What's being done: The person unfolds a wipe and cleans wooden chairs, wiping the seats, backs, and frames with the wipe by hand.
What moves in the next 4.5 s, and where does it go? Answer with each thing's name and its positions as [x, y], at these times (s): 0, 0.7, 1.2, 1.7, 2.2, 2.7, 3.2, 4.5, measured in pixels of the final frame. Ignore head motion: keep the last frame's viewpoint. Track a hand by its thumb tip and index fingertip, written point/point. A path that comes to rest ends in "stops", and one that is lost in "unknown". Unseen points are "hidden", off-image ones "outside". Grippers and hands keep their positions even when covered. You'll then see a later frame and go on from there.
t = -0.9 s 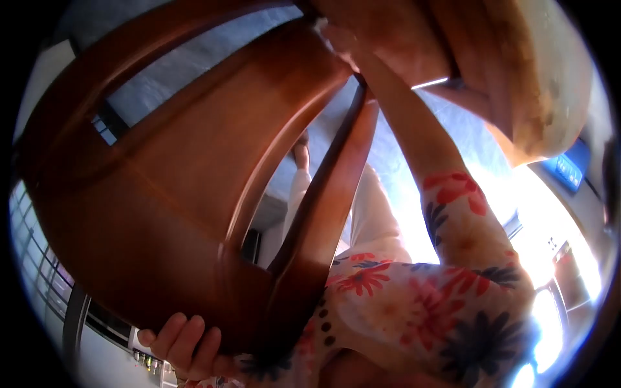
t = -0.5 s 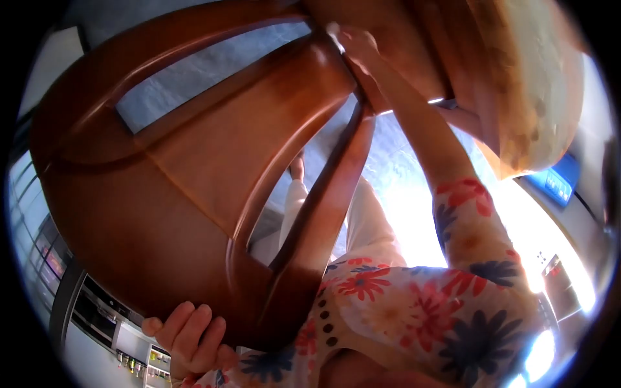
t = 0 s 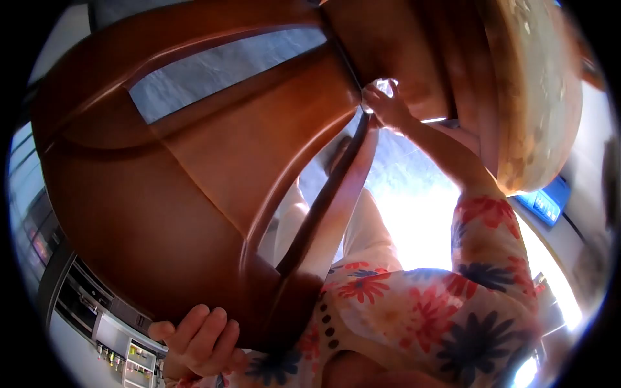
white wipe: [381, 90] [296, 3] outside [327, 34] [365, 108] [347, 62] [372, 120] [355, 70]
left hand: [232, 356]/[222, 337] [234, 353]/[229, 332] [227, 349]/[224, 322] [233, 352]/[230, 334] [226, 357]/[221, 339] [230, 364]/[223, 342] [231, 365]/[225, 340] [266, 369]/[246, 329]
right hand: [374, 112]/[365, 97] [296, 9]/[291, 5] [288, 7]/[286, 1] [335, 41]/[332, 36] [366, 105]/[368, 107] [344, 54]/[346, 50] [374, 120]/[374, 120] [357, 82]/[352, 77]

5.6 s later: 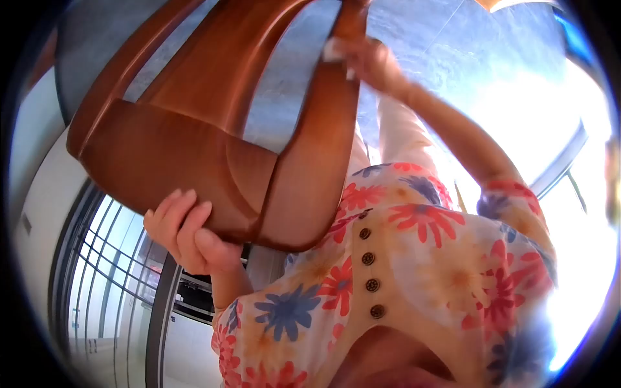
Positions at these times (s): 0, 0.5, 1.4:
white wipe: [334, 52] [331, 85] [139, 127]
left hand: [196, 231]/[205, 203] [190, 241]/[193, 215] [234, 224]/[211, 191]
right hand: [342, 67]/[330, 58] [338, 106]/[326, 90] [156, 133]/[149, 130]

